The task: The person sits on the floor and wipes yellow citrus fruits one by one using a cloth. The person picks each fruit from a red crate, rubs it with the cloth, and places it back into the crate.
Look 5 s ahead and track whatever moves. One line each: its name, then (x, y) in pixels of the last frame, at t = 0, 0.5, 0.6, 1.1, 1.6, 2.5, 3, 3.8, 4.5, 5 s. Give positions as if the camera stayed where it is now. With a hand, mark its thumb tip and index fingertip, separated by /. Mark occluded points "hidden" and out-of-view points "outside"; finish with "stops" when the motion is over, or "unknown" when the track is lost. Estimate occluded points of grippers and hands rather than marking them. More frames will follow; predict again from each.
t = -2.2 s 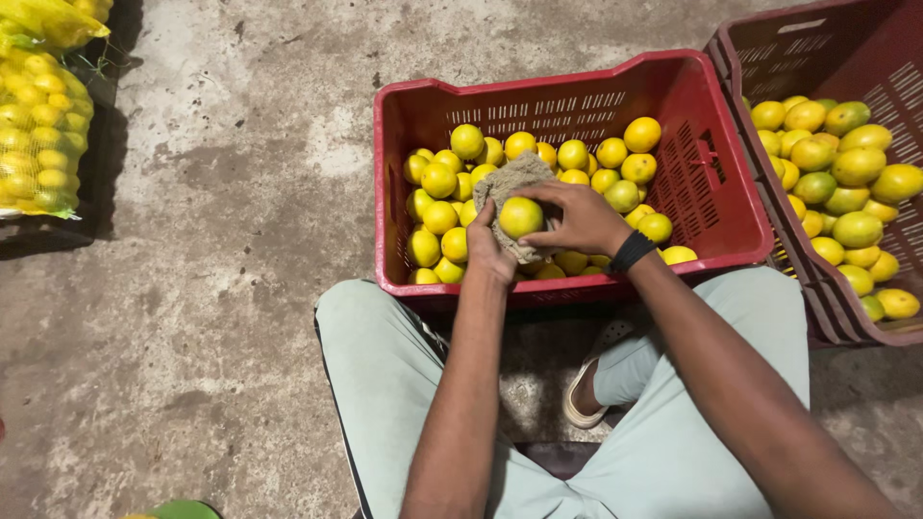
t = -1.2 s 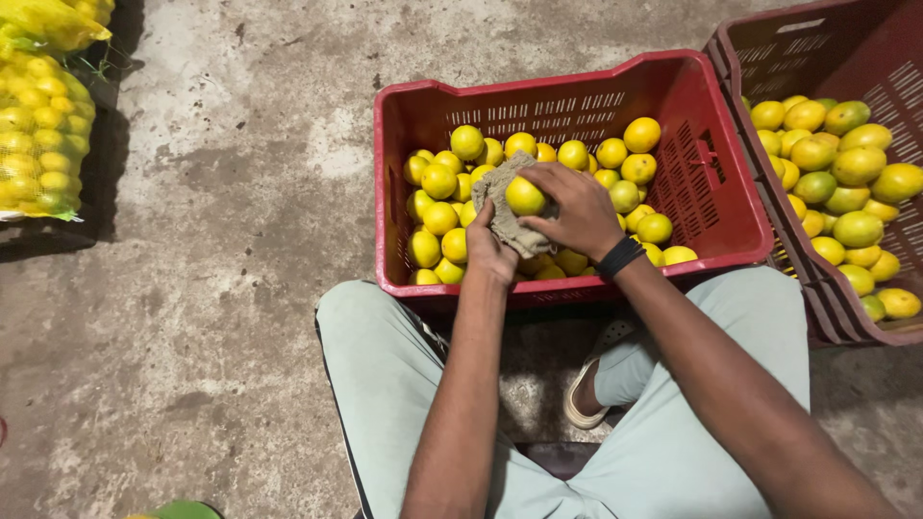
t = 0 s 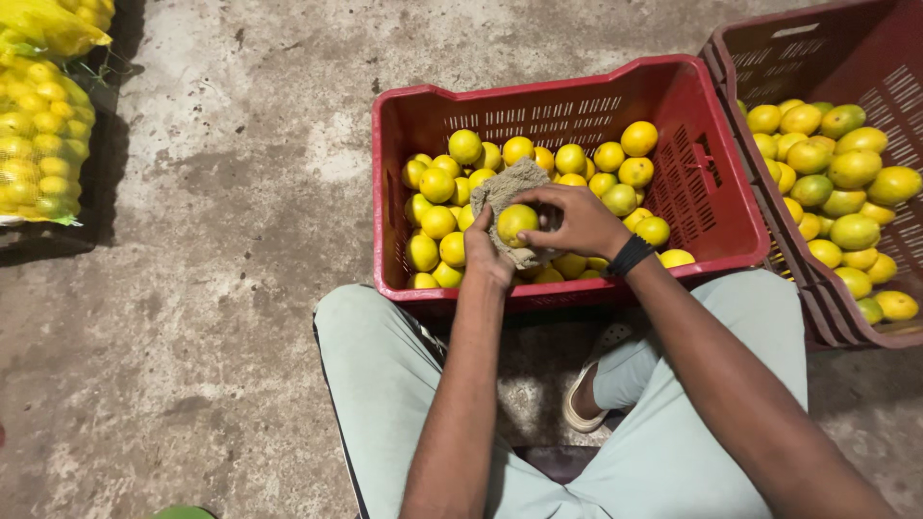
grey-beige cloth: (508, 199) (508, 200) (509, 199) (506, 199) (506, 218) (504, 218) (505, 212) (505, 220) (504, 200) (504, 203)
greenish-yellow citrus fruit: (518, 225) (516, 229) (519, 227) (523, 212) (522, 205) (520, 208) (523, 213) (524, 202) (519, 227) (515, 218)
right hand: (525, 240)/(516, 203) (522, 251)/(508, 206) (517, 251)/(504, 204) (519, 237)/(515, 191) (518, 232)/(518, 187) (517, 238)/(518, 191) (518, 235)/(514, 186) (527, 230)/(527, 184) (512, 252)/(506, 205) (519, 241)/(521, 198)

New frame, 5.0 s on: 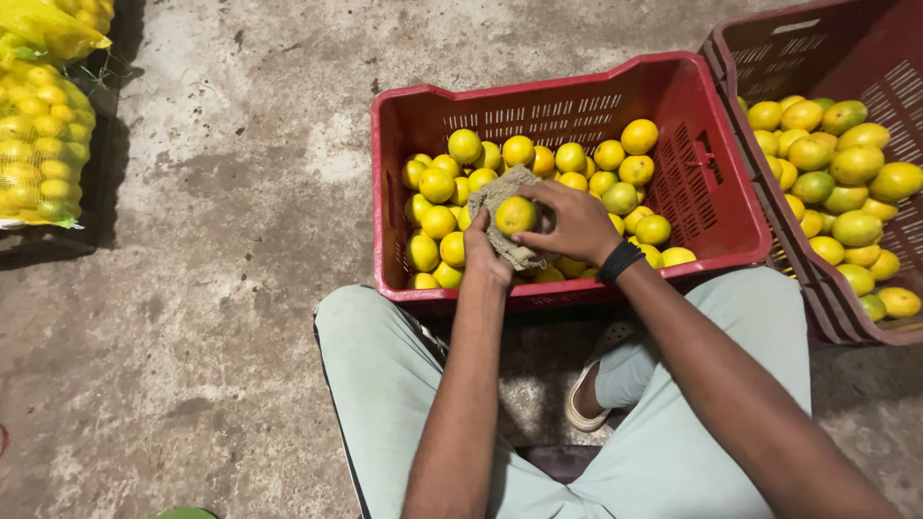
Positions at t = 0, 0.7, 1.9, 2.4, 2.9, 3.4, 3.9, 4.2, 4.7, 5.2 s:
grey-beige cloth: (505, 202) (507, 203) (498, 216) (504, 210) (501, 209) (505, 209) (511, 201) (505, 220) stops
greenish-yellow citrus fruit: (515, 216) (515, 231) (779, 94) stops
yellow citrus fruit: (518, 150) (518, 150) (518, 150) (514, 135) (509, 189) (514, 220) (507, 247) (511, 220) (505, 210) (503, 218)
left hand: (484, 206)/(509, 197) (485, 208)/(510, 197) (460, 217)/(478, 204) (465, 213)/(482, 197) (470, 208)/(492, 192) (480, 204)/(502, 190) (484, 208)/(511, 203) (482, 206)/(505, 194) stops
right hand: (519, 240)/(522, 197) (513, 254)/(505, 212) (553, 217)/(552, 186) (519, 155)/(520, 123) (529, 202)/(520, 167) (527, 217)/(533, 186) (516, 252)/(509, 213) (511, 236)/(516, 188) (514, 224)/(523, 177) (520, 215)/(528, 180)

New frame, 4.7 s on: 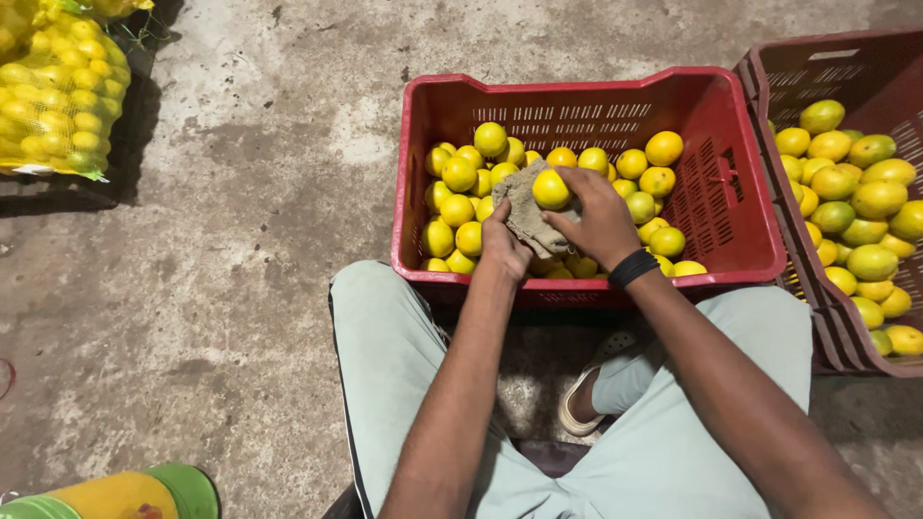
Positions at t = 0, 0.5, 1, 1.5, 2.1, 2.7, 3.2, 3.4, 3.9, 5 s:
grey-beige cloth: (529, 215) (528, 214) (530, 201) (527, 191) (531, 189) (532, 210) (526, 209) (520, 198) stops
yellow citrus fruit: (551, 189) (547, 198) (550, 209) (540, 201) (532, 218) (560, 194) (555, 196) (539, 211) (542, 208) (534, 226)
left hand: (507, 197)/(530, 187) (507, 195)/(535, 187) (513, 194)/(541, 187) (512, 196)/(539, 190) (512, 194)/(530, 192) (526, 195)/(534, 193) (514, 200)/(527, 197) stops
right hand: (543, 215)/(558, 169) (550, 207)/(561, 172) (541, 232)/(550, 187) (534, 228)/(544, 185) (535, 238)/(538, 192) (546, 220)/(560, 176) (543, 222)/(555, 177) (538, 234)/(542, 190) (535, 236)/(543, 191) (528, 242)/(529, 200)

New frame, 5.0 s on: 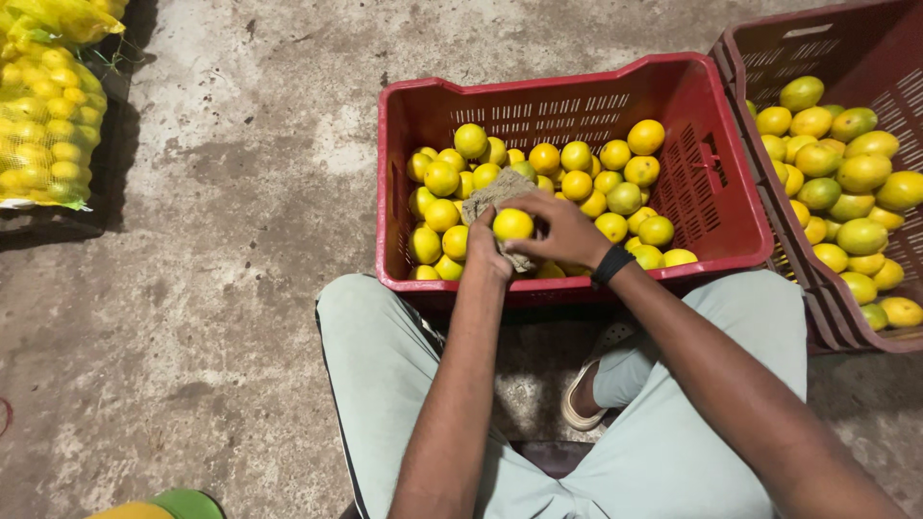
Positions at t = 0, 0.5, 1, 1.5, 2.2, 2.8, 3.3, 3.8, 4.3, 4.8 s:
grey-beige cloth: (502, 200) (499, 201) (506, 224) (504, 206) (510, 224) (500, 204) (499, 204) (502, 206) (505, 224) (502, 214)
yellow citrus fruit: (513, 226) (517, 217) (526, 208) (509, 222) (536, 195) (508, 230) (509, 230) (519, 224) (526, 204) (523, 209)
right hand: (509, 242)/(507, 200) (509, 237)/(503, 197) (520, 224)/(524, 179) (519, 229)/(511, 193) (521, 220)/(529, 177) (514, 242)/(507, 200) (511, 251)/(506, 206) (512, 247)/(512, 206) (515, 230)/(520, 187) (515, 235)/(518, 189)

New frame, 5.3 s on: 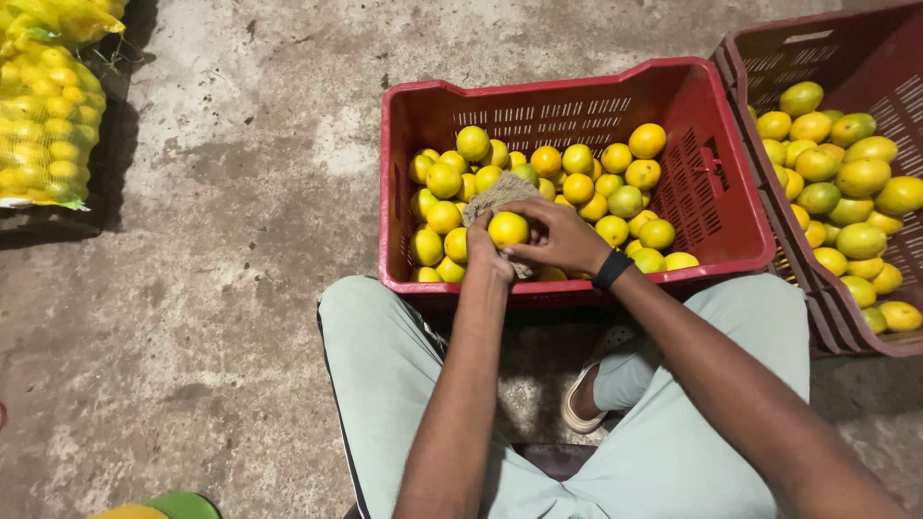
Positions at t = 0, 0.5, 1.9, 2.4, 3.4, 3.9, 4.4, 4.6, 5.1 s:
grey-beige cloth: (502, 202) (501, 205) (504, 214) (502, 217) (507, 219) (511, 204) (507, 203) (509, 221) (507, 210)
yellow citrus fruit: (508, 229) (515, 225) (526, 212) (526, 219) (528, 211) (525, 224) (520, 220) (526, 207) (526, 217)
right hand: (513, 250)/(509, 206) (513, 245)/(509, 203) (516, 236)/(511, 190) (520, 242)/(522, 199) (524, 238)/(527, 193) (529, 245)/(525, 203) (521, 242)/(517, 199) (525, 234)/(519, 187) (524, 233)/(524, 193)

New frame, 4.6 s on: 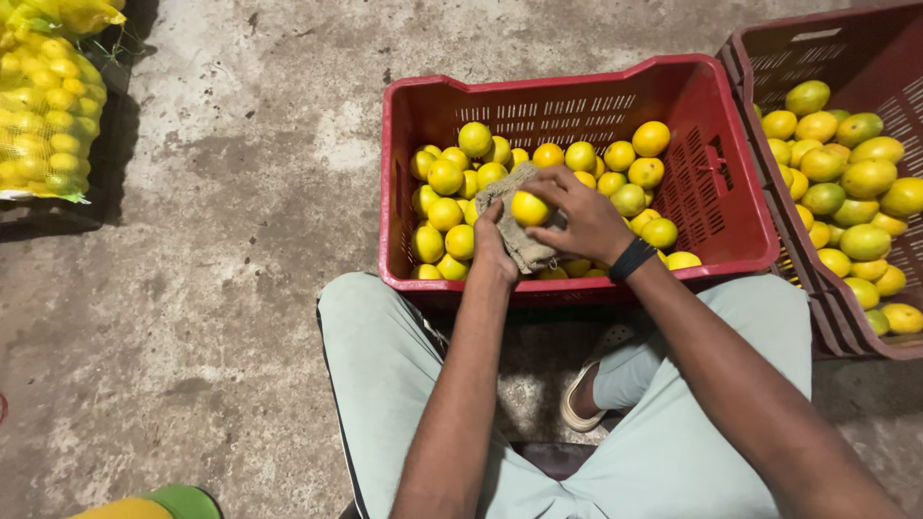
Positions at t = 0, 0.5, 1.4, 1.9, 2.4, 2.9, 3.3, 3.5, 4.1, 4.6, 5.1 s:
grey-beige cloth: (512, 221) (510, 209) (512, 203) (534, 217) (510, 206) (507, 211) (512, 209) (512, 215) (512, 198) stops
yellow citrus fruit: (531, 206) (530, 217) (528, 230) (843, 73) hidden hidden hidden hidden hidden hidden hidden
yellow citrus fruit: hidden hidden hidden hidden hidden hidden (571, 154) (530, 199) (524, 222) (526, 224) (533, 216)
left hand: (500, 200)/(525, 196) (502, 206)/(524, 200) (501, 204)/(524, 203) (505, 204)/(522, 198) (472, 201)/(490, 189) (470, 206)/(488, 193) (478, 203)/(498, 192) (491, 198)/(513, 185) (488, 203)/(509, 196) (490, 201)/(513, 196) (492, 196)/(513, 186)
right hand: (529, 233)/(523, 186) (528, 233)/(528, 193) (528, 245)/(520, 209) (833, 102)/(772, 80) (566, 246)/(556, 205) (569, 237)/(553, 205) (560, 181)/(576, 141) (527, 221)/(522, 182) (526, 246)/(522, 201) (526, 248)/(520, 205) (528, 239)/(526, 192)

